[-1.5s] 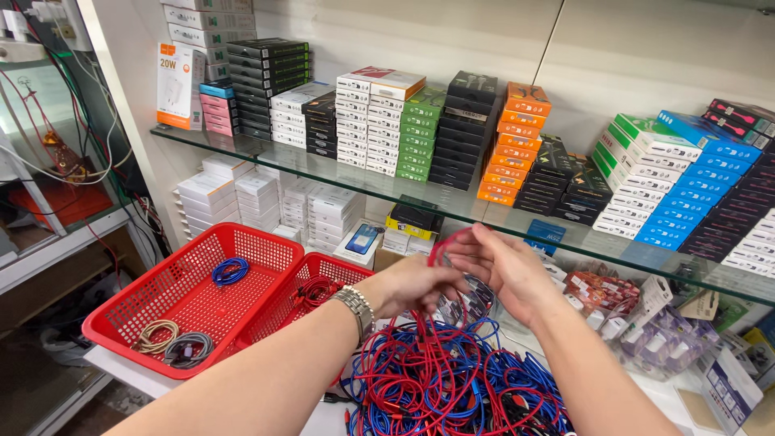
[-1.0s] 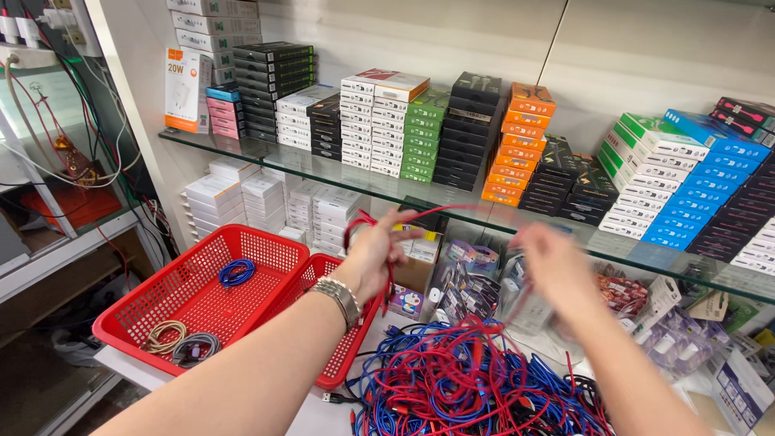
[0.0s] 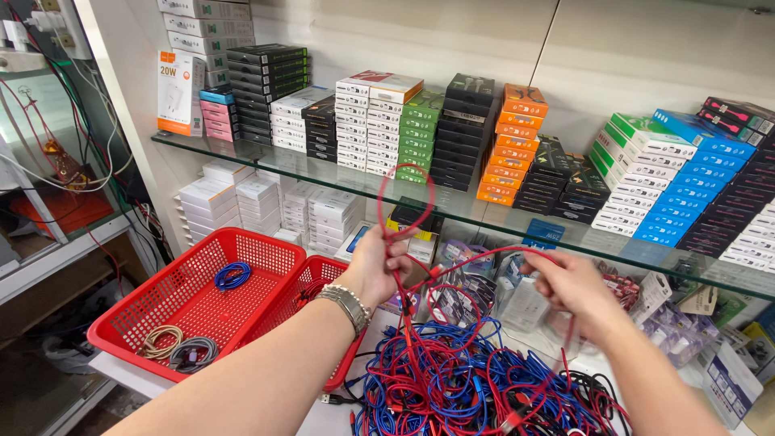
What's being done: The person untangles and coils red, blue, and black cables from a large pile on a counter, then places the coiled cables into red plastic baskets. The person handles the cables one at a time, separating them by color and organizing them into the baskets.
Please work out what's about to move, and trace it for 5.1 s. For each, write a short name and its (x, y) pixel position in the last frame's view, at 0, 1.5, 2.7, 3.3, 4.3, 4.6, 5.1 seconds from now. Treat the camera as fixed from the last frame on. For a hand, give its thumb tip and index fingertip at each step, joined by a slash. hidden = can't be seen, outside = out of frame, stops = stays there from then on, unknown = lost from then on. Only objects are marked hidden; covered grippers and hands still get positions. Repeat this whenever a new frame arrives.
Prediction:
red charging cable: (402, 248) (441, 246) (458, 261) (424, 235) (396, 251) (397, 255) (442, 291)
left hand: (385, 225)/(412, 228) (440, 236)/(466, 238) (472, 258)/(481, 269) (424, 195)/(434, 204) (378, 232)/(385, 227) (353, 238)/(360, 230) (456, 242)/(488, 265)
right hand: (533, 262)/(527, 275) (444, 315)/(449, 307) (521, 234)/(502, 243) (498, 250)/(495, 265) (569, 268)/(563, 271) (681, 294)/(667, 298) (691, 359)/(690, 367)

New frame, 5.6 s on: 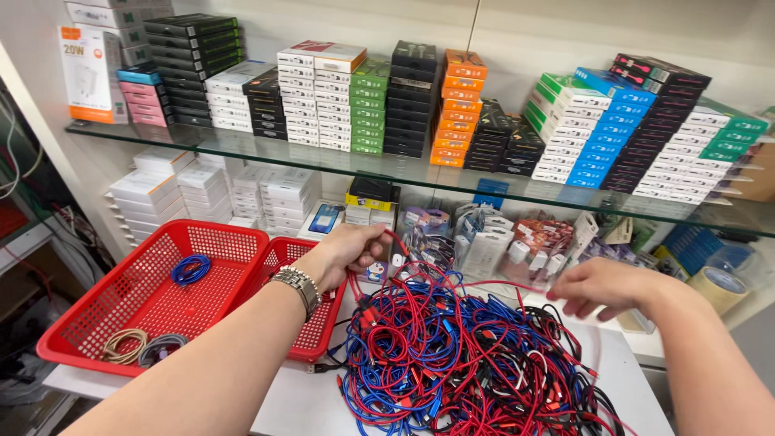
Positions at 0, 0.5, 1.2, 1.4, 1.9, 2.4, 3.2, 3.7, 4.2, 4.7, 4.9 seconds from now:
red charging cable: (397, 248) (385, 228) (375, 226) (388, 232) (449, 257) (379, 273) (390, 262) (397, 244) (410, 248) (376, 278) (392, 242)
left hand: (389, 222)/(395, 243) (369, 222)/(372, 243) (360, 187)/(377, 193) (393, 191)/(403, 197) (450, 244)/(454, 267) (397, 246)/(403, 259) (395, 249)/(388, 277) (417, 229)/(414, 250) (404, 209)/(411, 223) (399, 262)/(382, 284) (386, 205)/(381, 221)
right hand: (535, 278)/(541, 290) (472, 207)/(457, 220) (411, 288)/(409, 308) (370, 304)/(366, 331) (494, 245)/(491, 248) (413, 293)/(395, 307) (437, 251)/(425, 263) (391, 296)/(365, 305) (425, 265)/(423, 275) (430, 260)/(424, 266) (430, 244)/(427, 249)

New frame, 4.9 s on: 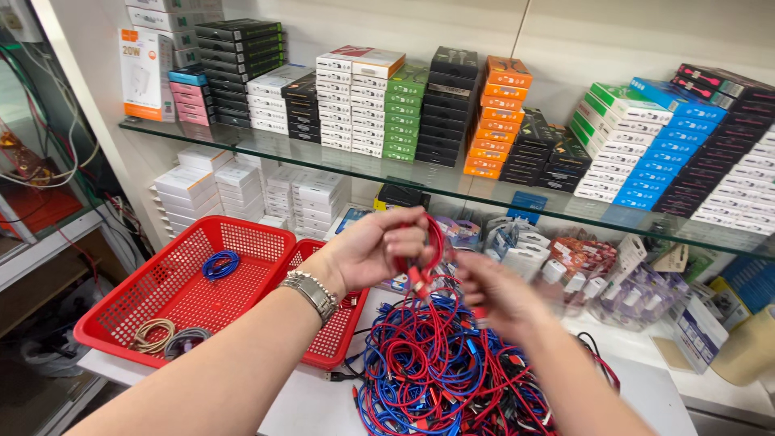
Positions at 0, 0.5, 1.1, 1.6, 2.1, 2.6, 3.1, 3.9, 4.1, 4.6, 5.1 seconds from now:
red charging cable: (426, 252) (394, 242) (382, 276) (395, 276) (377, 284) (330, 303) (310, 312) (304, 317) stops
red multi-head charging cable: hidden hidden hidden hidden hidden hidden hidden (401, 284) (427, 286) (419, 258) (395, 240)
left hand: (421, 214)/(415, 229) (401, 221)/(396, 231) (403, 245)/(405, 262) (392, 268)/(387, 258) (365, 274)/(368, 274) (312, 302)/(311, 304) (302, 314)/(296, 309) (387, 267)/(384, 260) (410, 264)/(403, 272) (434, 211)/(451, 221) (405, 194)/(418, 215)
right hand: (463, 256)/(459, 261) (415, 274)/(410, 277) (407, 262)/(393, 255) (408, 266)/(406, 271) (391, 284)/(385, 286) (345, 306)/(343, 305) (321, 318)/(324, 307) (424, 265)/(420, 270) (438, 302)/(440, 304) (475, 253)/(464, 261) (450, 291)/(451, 296)

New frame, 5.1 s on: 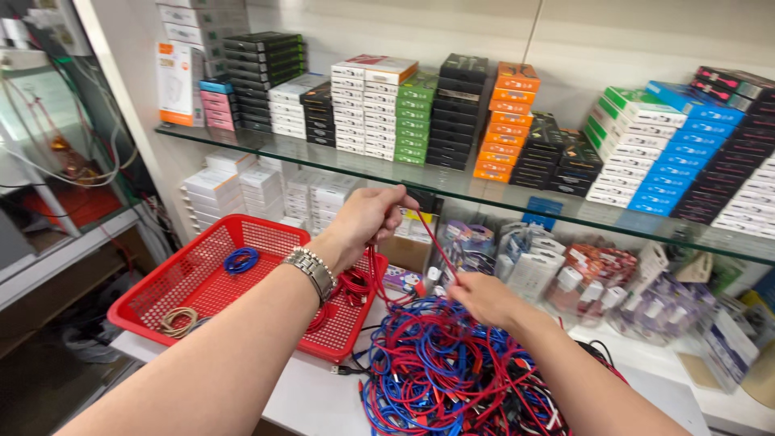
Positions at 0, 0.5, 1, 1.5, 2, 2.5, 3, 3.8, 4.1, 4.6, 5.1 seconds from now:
red multi-head charging cable: (394, 236) (408, 226) (366, 230) (338, 201) (376, 274) (373, 219) (366, 202) (458, 273) (460, 259) (450, 213) (493, 258)
left hand: (401, 192)/(414, 212) (421, 255)/(429, 270) (386, 239)/(397, 253) (362, 197)/(373, 204) (407, 250)/(416, 256) (369, 186)/(383, 191) (339, 174)/(350, 174) (508, 228)/(496, 265) (462, 247)/(454, 271) (443, 169)/(458, 169) (472, 257)/(464, 282)
right hand: (447, 288)/(448, 293) (441, 244)/(428, 233) (488, 287)/(490, 274) (451, 286)/(445, 301) (410, 223)/(409, 217) (438, 336)/(434, 333) (483, 267)/(472, 278) (501, 252)/(491, 233) (536, 252)/(527, 260) (448, 321)/(443, 327) (535, 242)/(520, 252)

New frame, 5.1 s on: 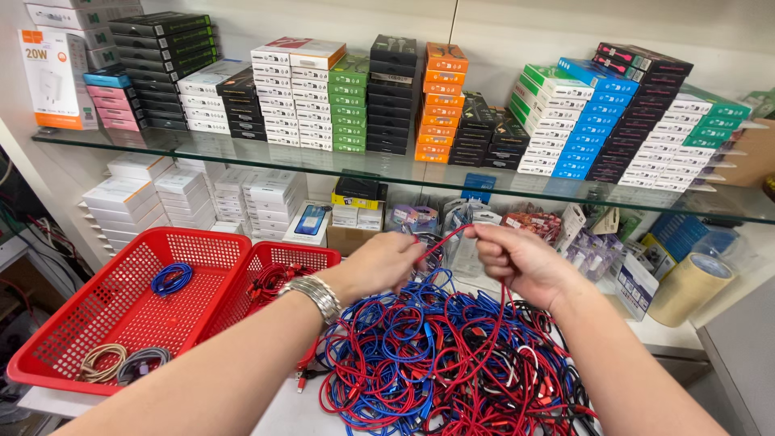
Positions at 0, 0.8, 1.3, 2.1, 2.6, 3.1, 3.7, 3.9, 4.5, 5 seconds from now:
red multi-head charging cable: (442, 245) (407, 251) (407, 255) (352, 241) (385, 199) (384, 289) (367, 244) (385, 269) (378, 244) (393, 250)
left hand: (421, 246)/(417, 272) (419, 250)/(416, 262) (408, 221)/(409, 234) (343, 207)/(348, 209) (375, 162)/(384, 164) (406, 264)/(405, 295) (381, 245)/(369, 257) (404, 248)/(396, 281) (392, 241)/(378, 260) (406, 201)/(414, 219)
right hand: (479, 224)/(467, 235) (438, 274)/(420, 298) (454, 269)/(433, 277) (450, 284)/(443, 293) (380, 344)/(372, 352) (457, 254)/(443, 264) (402, 281)/(375, 287) (457, 250)/(441, 256) (408, 275)/(394, 285) (394, 286)/(386, 284)

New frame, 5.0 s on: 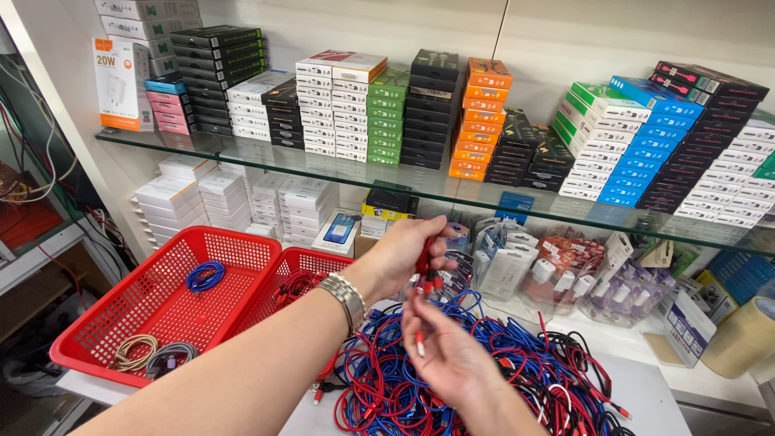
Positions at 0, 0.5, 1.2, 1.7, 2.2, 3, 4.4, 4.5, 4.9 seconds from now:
red multi-head charging cable: (426, 266) (418, 256) (474, 291) (443, 276) (298, 291) (277, 300) (308, 311) hidden hidden
blue charging cable: hidden hidden hidden hidden hidden hidden (473, 268) (474, 282) (428, 279)
left hand: (444, 218)/(450, 237) (429, 246)/(417, 260) (486, 266)/(479, 283) (439, 277)/(435, 267) (285, 279)/(293, 280) (288, 320)/(284, 314) (471, 240)/(480, 255) (459, 232)/(471, 237) (474, 236)/(483, 255)
right hand: (425, 304)/(417, 301) (439, 278)/(420, 274) (474, 286)/(468, 285) (447, 294)/(453, 285) (342, 302)/(344, 296) (299, 328)/(302, 332) (488, 283)/(483, 274) (495, 294)/(473, 300) (489, 293)/(488, 265)

